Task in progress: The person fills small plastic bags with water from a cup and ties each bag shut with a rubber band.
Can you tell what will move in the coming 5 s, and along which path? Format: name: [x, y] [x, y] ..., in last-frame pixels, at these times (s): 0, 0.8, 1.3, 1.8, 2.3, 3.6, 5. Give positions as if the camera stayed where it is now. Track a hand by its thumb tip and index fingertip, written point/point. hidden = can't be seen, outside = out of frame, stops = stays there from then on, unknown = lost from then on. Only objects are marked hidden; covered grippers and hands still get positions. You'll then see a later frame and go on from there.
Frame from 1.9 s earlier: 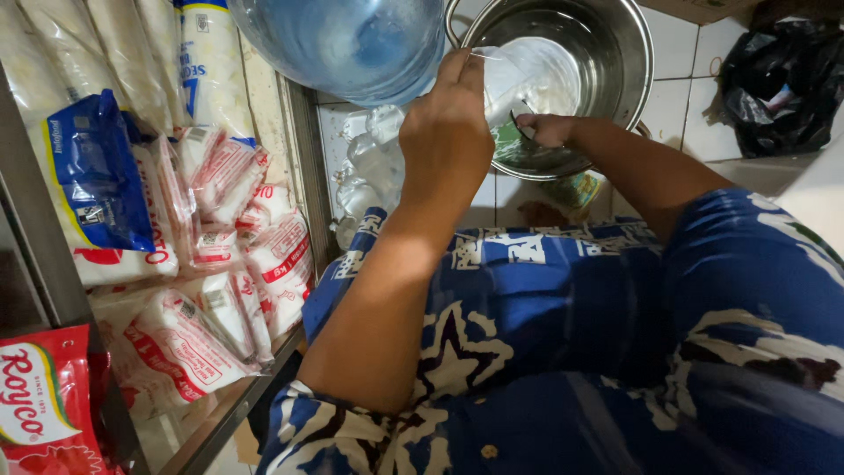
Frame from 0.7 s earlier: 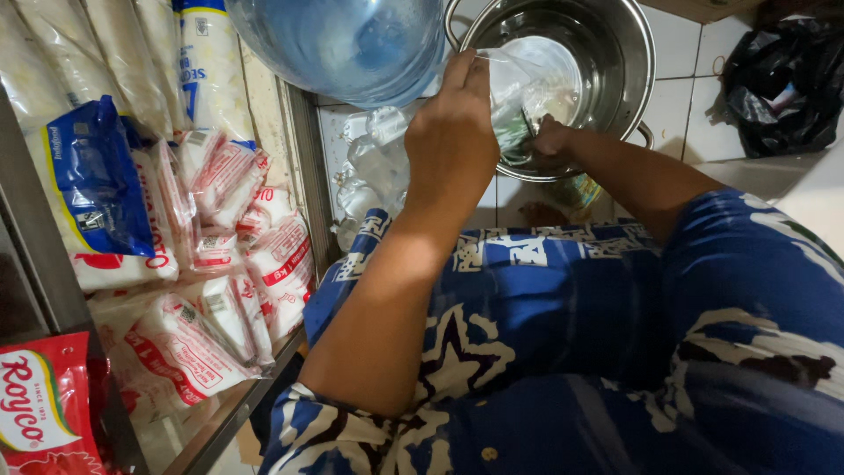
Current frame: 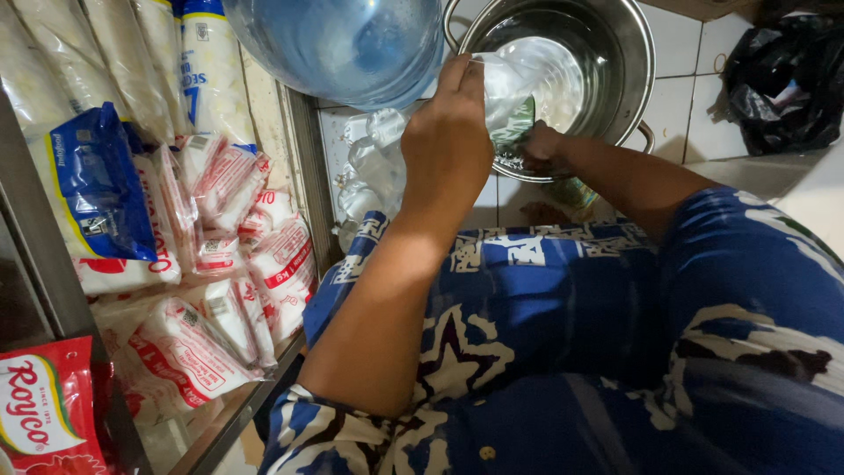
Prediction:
green patterned enamel mug: [512, 127] [516, 121] [512, 126] [516, 117] [528, 111] [677, 51] [685, 73]
small clear plastic bag: [508, 87] [503, 86] [502, 86] [503, 87] [505, 83] [560, 112] [582, 103]
left hand: [454, 124]/[478, 65] [462, 129]/[475, 63] [456, 125]/[474, 62] [458, 124]/[474, 61] [455, 123]/[476, 59] [511, 119]/[539, 83] [548, 126]/[563, 87]
right hand: [516, 154]/[529, 151] [543, 115]/[521, 132] [518, 126]/[526, 122] [523, 133]/[548, 116] [557, 144]/[567, 130] [743, 64]/[755, 106] [750, 89]/[772, 121]

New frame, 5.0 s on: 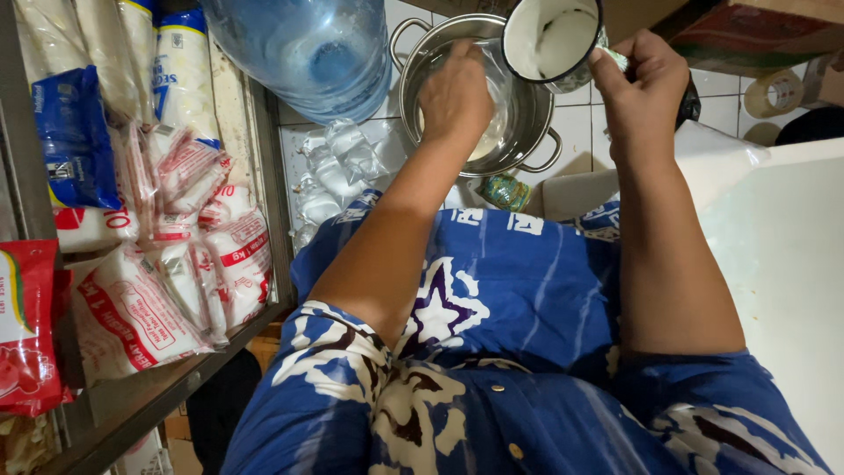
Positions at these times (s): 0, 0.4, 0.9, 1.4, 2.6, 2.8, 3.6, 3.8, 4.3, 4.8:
left hand: [470, 97]/[478, 67] [471, 90]/[481, 65] [468, 91]/[491, 54] [469, 89]/[497, 52] stops
right hand: [595, 51]/[612, 72] [592, 55]/[612, 75] [592, 58]/[615, 76] [590, 60]/[611, 72] [585, 59]/[611, 72] [584, 59]/[610, 72] [582, 63]/[605, 75] [582, 64]/[602, 72] [576, 64]/[600, 69] [570, 64]/[592, 67]

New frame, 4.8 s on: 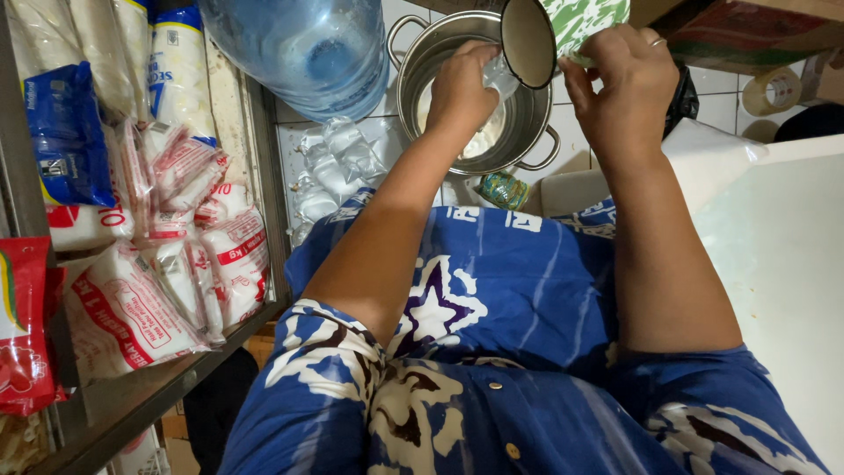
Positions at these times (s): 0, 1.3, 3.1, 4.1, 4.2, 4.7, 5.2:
green patterned enamel mug: [562, 29] [551, 29] hidden hidden hidden [527, 77] [571, 32]
small clear plastic bag: [498, 79] [495, 81] [498, 62] [491, 53] [489, 53] [481, 53] [496, 65]
left hand: [482, 91]/[499, 49] [482, 91]/[494, 57] [475, 87]/[487, 32] [472, 77]/[479, 28] [471, 75]/[477, 27] [471, 73]/[477, 20] [471, 87]/[484, 40]
right hand: [567, 59]/[589, 62] [571, 50]/[591, 55] [495, 96]/[492, 87] [480, 121]/[490, 99] [498, 112]/[496, 112] [562, 81]/[559, 88] [613, 51]/[619, 79]

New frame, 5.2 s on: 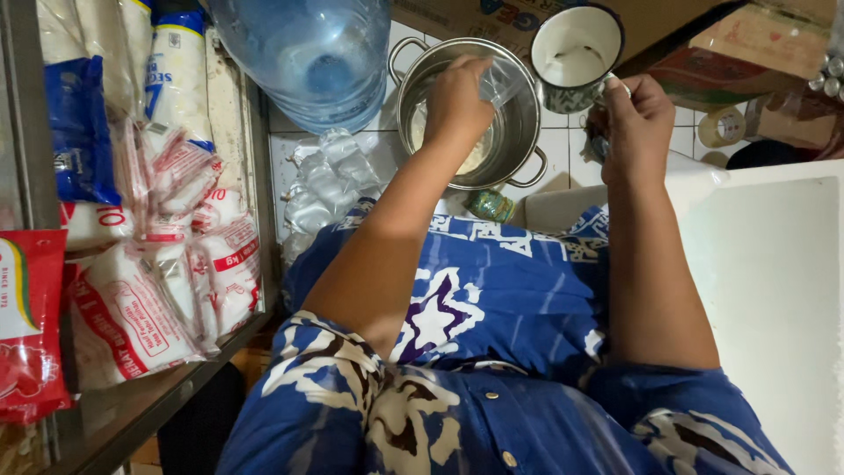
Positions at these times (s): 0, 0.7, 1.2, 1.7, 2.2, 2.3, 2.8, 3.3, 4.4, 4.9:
left hand: [477, 103]/[491, 61] [486, 108]/[508, 76] [486, 106]/[505, 79] [485, 109]/[499, 71] [488, 110]/[501, 73] [488, 110]/[501, 73] [501, 105]/[508, 76] [497, 108]/[506, 75] [489, 113]/[502, 76] [488, 110]/[494, 92]
right hand: [612, 78]/[617, 102] [598, 82]/[608, 104] [596, 85]/[606, 101] [594, 85]/[606, 101] [592, 85]/[603, 102] [591, 87]/[603, 102] [588, 85]/[601, 102] [583, 86]/[597, 96] [567, 88]/[585, 99] [560, 91]/[571, 107]

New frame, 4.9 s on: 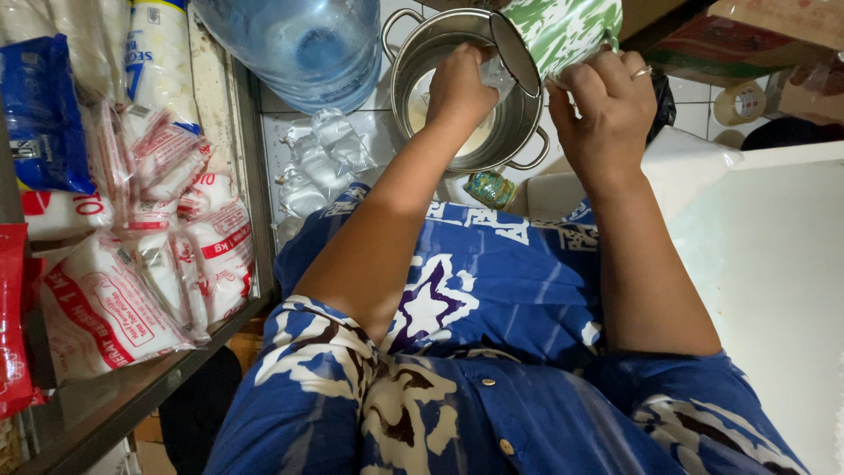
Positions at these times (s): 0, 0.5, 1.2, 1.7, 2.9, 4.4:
green patterned enamel mug: [557, 34] [593, 35] [506, 103] [480, 131] [520, 44] [529, 18]
small clear plastic bag: [496, 77] [489, 71] [483, 60] [478, 54] [462, 66] [477, 65]
left hand: [485, 89]/[492, 69] [478, 77]/[484, 34] [466, 61]/[473, 28] [459, 61]/[466, 26] [454, 65]/[458, 26] [466, 66]/[468, 33]
right hand: [557, 68]/[569, 86] [638, 44]/[638, 58] [526, 106]/[525, 103] [494, 142]/[487, 137] [549, 59]/[549, 57] [555, 43]/[561, 49]

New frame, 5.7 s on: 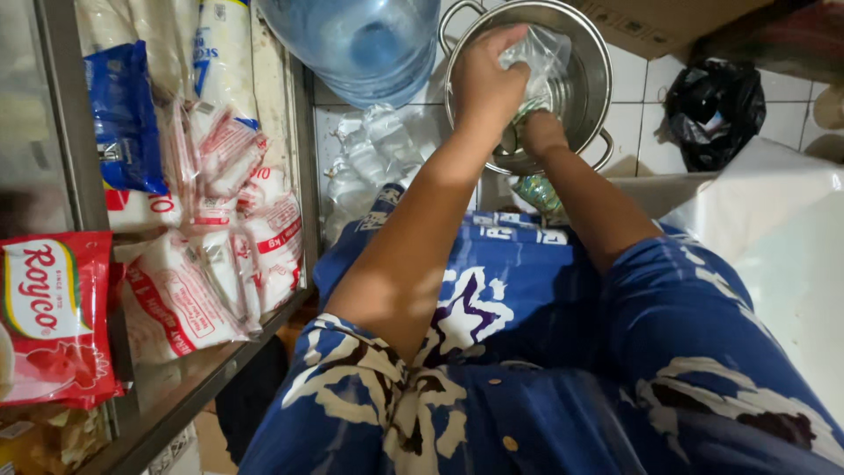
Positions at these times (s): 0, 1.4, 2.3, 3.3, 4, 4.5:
small clear plastic bag: [538, 63] [505, 126] [522, 145] [546, 123] [567, 100] [564, 110]
yellow rubber band: hidden hidden hidden hidden [738, 208] [618, 139]
left hand: [516, 66]/[526, 26] [486, 107]/[498, 71] [513, 126]/[510, 87] [528, 126]/[546, 83] [557, 89]/[574, 44] [553, 94]/[570, 56]
right hand: [530, 133]/[532, 129] [578, 216]/[558, 203] [574, 250]/[577, 243] [595, 204]/[579, 203] [803, 196]/[769, 161] [555, 159]/[631, 66]

